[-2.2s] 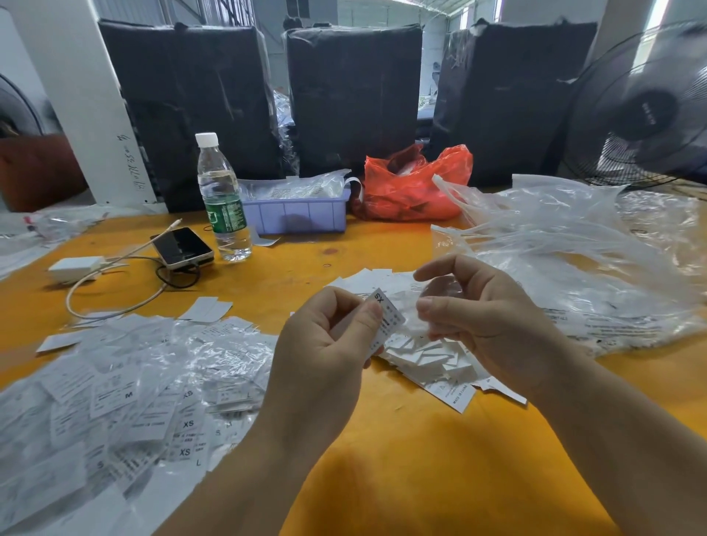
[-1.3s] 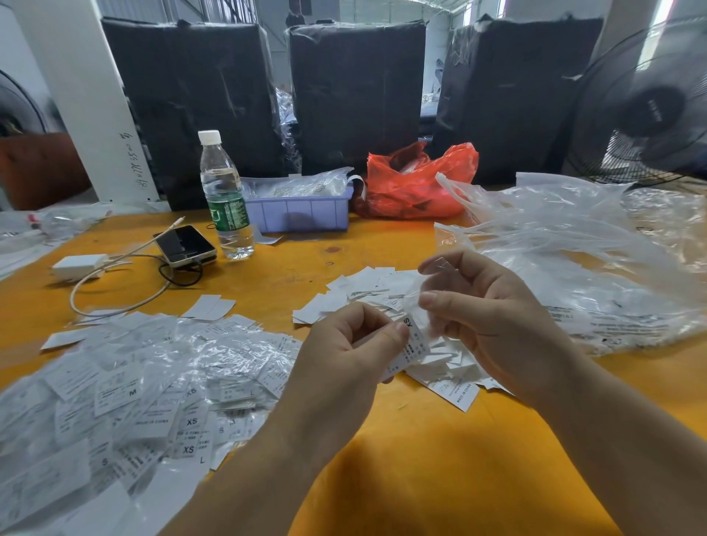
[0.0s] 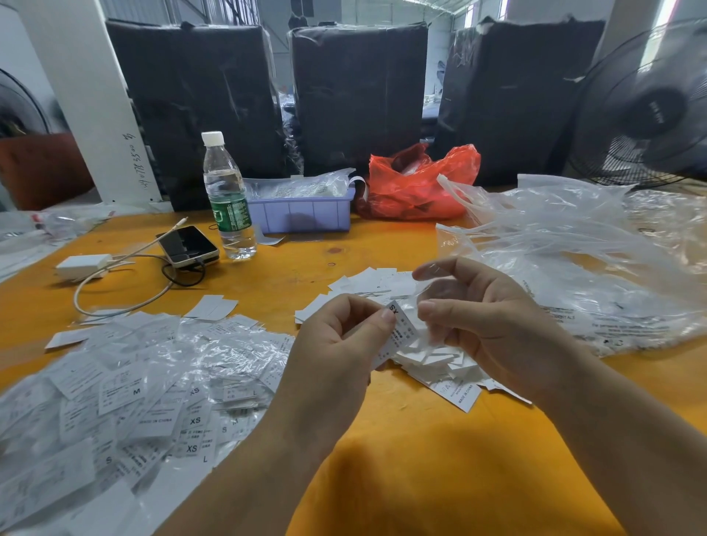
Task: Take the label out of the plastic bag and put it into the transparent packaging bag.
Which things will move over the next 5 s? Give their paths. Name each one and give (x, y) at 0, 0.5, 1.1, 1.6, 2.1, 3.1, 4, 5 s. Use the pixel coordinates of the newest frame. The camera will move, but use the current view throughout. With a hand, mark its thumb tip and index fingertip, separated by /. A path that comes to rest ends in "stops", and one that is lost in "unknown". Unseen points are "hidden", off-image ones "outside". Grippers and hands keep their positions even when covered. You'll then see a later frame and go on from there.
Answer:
white printed size label: (393, 332) (394, 335) (394, 339) (391, 343) (379, 338) (379, 320) (392, 346) (387, 344)
small transparent packaging bag: (431, 298) (431, 301) (431, 295) (425, 296) (421, 307) (420, 307) (414, 322) (410, 339)
left hand: (391, 310)/(398, 325) (389, 316)/(396, 309) (394, 312)/(397, 316) (396, 313)/(395, 317) (384, 306)/(380, 309) (383, 298)/(375, 283) (402, 318)/(386, 291) (374, 327)/(386, 337)
right hand: (420, 315)/(405, 279) (419, 308)/(407, 272) (423, 294)/(419, 269) (417, 302)/(416, 272) (402, 327)/(398, 289) (400, 326)/(380, 298) (403, 329)/(386, 307) (400, 355)/(391, 327)

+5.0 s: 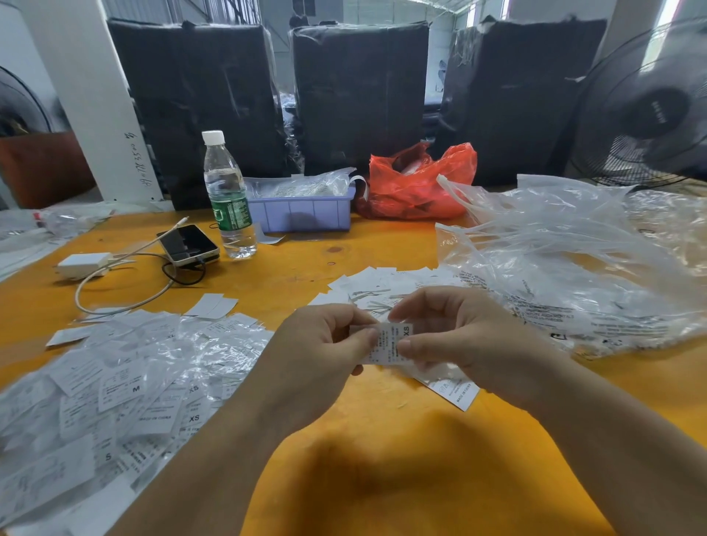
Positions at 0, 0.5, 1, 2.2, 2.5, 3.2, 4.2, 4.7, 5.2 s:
white printed size label: (386, 343) (391, 343) (399, 347) (394, 332) (398, 339) (343, 329) hidden hidden hidden
small transparent packaging bag: (409, 338) (399, 342) (401, 346) (394, 332) (396, 338) (340, 326) hidden hidden hidden
left hand: (373, 326)/(385, 335) (357, 330)/(381, 338) (378, 334)/(390, 335) (377, 326)/(367, 327) (382, 344)/(362, 322) (334, 314)/(324, 301) (434, 353)/(432, 329) (501, 287)/(504, 293) (524, 313)/(531, 304)
right hand: (398, 354)/(390, 326) (397, 353)/(390, 322) (396, 357)/(386, 325) (403, 345)/(386, 316) (399, 354)/(385, 321) (424, 312)/(422, 292) (517, 315)/(499, 301) (519, 300)/(527, 297) (548, 308)/(559, 304)

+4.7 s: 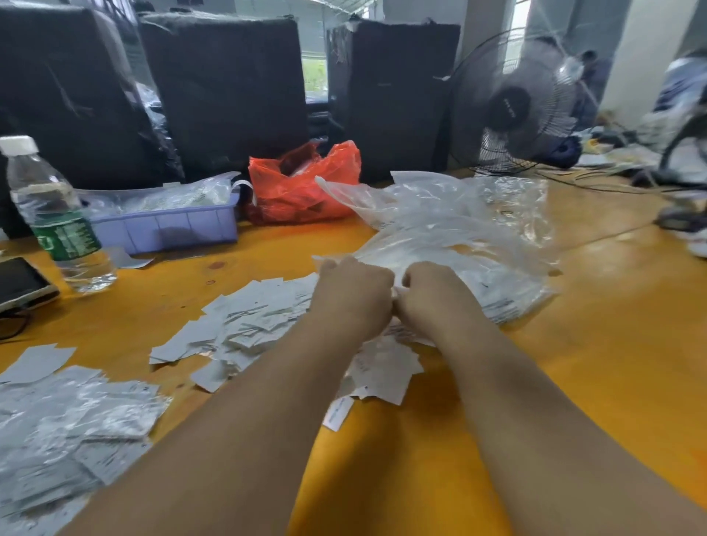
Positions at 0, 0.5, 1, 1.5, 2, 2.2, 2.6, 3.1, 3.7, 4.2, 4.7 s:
white printed size label: hidden hidden hidden hidden hidden (260, 330) (214, 389) (200, 409) (207, 427) (159, 360) (137, 364)
small transparent packaging bag: hidden hidden hidden hidden (360, 259) (326, 277) (225, 356) (203, 384) (229, 390) (250, 348) (250, 340)
left hand: (376, 286)/(381, 292) (404, 307)/(411, 296) (345, 270)/(349, 261) (273, 336)/(277, 340) (286, 326)/(278, 337) (246, 311)/(266, 303) (198, 364)/(230, 380) (209, 368)/(208, 411) (201, 374)/(222, 420) (166, 353)/(171, 362) (166, 360)/(170, 351)
right hand: (395, 297)/(403, 292) (424, 299)/(430, 294) (431, 258)/(421, 266) (398, 240)/(402, 253) (355, 237)/(371, 254) (325, 250)/(329, 263) (222, 358)/(232, 335) (204, 384)/(205, 359) (197, 408)/(190, 394) (235, 370)/(229, 341) (234, 368)/(232, 321)

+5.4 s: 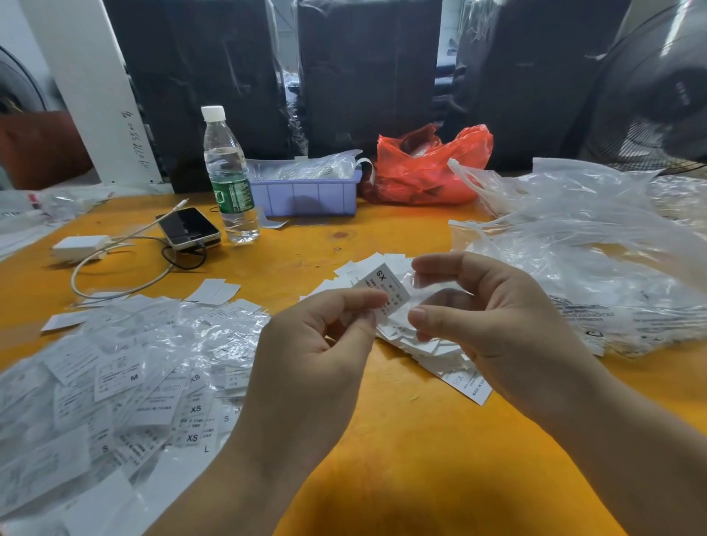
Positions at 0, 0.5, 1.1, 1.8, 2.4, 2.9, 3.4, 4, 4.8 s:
white printed size label: (376, 294) (379, 309) (382, 325) (400, 351) (385, 333) (376, 334) (368, 327) (368, 325) (369, 321)
small transparent packaging bag: (431, 296) (434, 294) (427, 296) (423, 293) (415, 300) (417, 307) (416, 306) (410, 302) (411, 297)
left hand: (380, 307)/(401, 305) (383, 315)/(396, 305) (393, 329)/(412, 343) (400, 366)/(402, 382) (393, 329)/(392, 359) (367, 307)/(387, 309) (357, 299)/(378, 313) (374, 313)/(380, 330) (373, 312)/(382, 331)
right hand: (408, 325)/(408, 267) (416, 317)/(409, 265) (406, 323)/(402, 270) (422, 319)/(411, 258) (413, 333)/(393, 274) (401, 345)/(391, 268) (402, 363)/(391, 263) (403, 327)/(396, 266) (402, 328)/(400, 263)

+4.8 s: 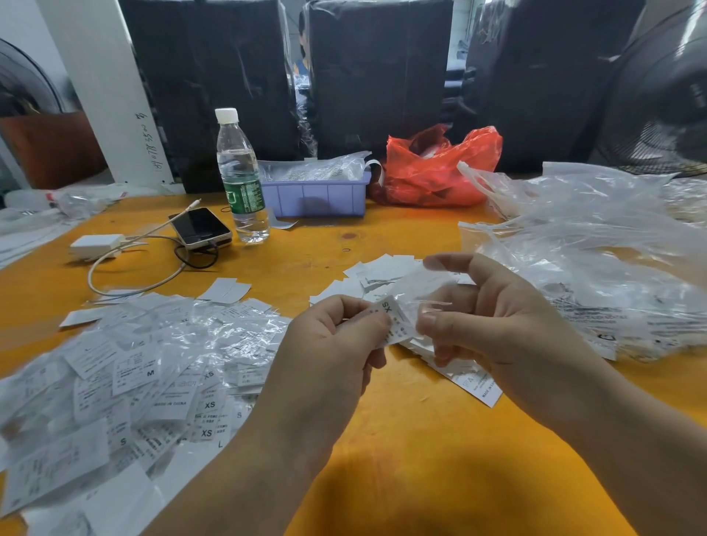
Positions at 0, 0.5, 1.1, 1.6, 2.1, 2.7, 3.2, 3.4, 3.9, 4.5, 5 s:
white printed size label: (381, 322) (372, 311) (389, 320) (388, 346) (384, 357) (384, 355) (393, 310) (396, 317) (396, 318) (398, 315) (392, 311)
small transparent packaging bag: (423, 298) (423, 305) (437, 317) (446, 345) (438, 347) (431, 357) (440, 350) stops
left hand: (385, 313)/(394, 331) (381, 298)/(393, 299) (397, 312)/(408, 314) (409, 341)/(409, 337) (411, 350)/(406, 342) (417, 342)/(411, 342) (362, 294)/(378, 310) (369, 299)/(383, 323) (376, 294)/(376, 325) (379, 297)/(392, 322) (401, 311)/(415, 316)
right hand: (414, 329)/(412, 265) (416, 336)/(402, 286) (422, 324)/(400, 314) (413, 334)/(407, 350) (418, 360)/(396, 325) (411, 366)/(391, 346) (416, 329)/(411, 336) (416, 332)/(408, 342) (412, 332)/(403, 342) (420, 316)/(400, 338) (419, 317)/(399, 330)

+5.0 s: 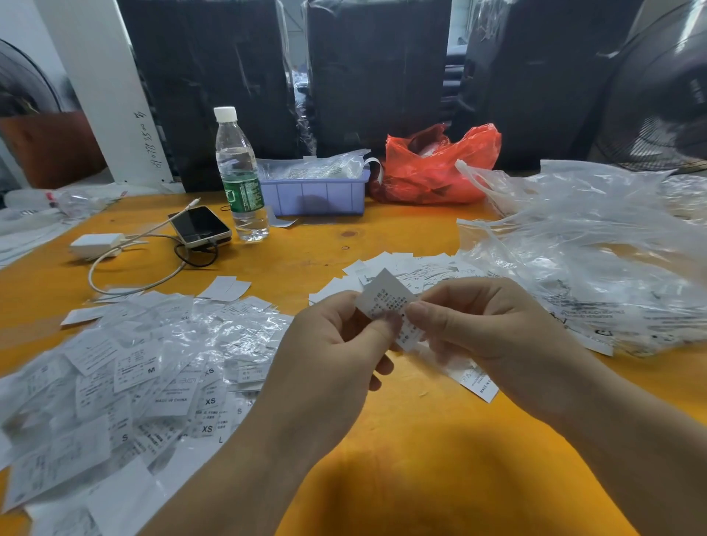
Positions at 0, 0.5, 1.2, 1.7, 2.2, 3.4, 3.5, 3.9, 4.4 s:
white printed size label: (390, 307) (394, 320) (408, 321) (400, 322) (402, 328) (449, 266) (455, 261) (436, 273) (422, 284)
small transparent packaging bag: (437, 348) (437, 354) (447, 350) (454, 350) (453, 358) (427, 332) (427, 328) (426, 334) (436, 347)
left hand: (398, 307)/(412, 312) (388, 295)/(395, 310) (397, 315)/(405, 331) (386, 316)/(390, 325) (391, 305)/(393, 320) (425, 334)/(417, 361) (425, 332)/(415, 357) (428, 340)/(422, 364) (423, 322)/(421, 345)
right hand: (417, 313)/(397, 326) (406, 322)/(397, 333) (409, 324)/(403, 308) (412, 332)/(402, 302) (423, 349)/(402, 306) (443, 270)/(429, 271) (450, 271)/(435, 267) (439, 292)/(415, 287) (423, 304)/(411, 301)

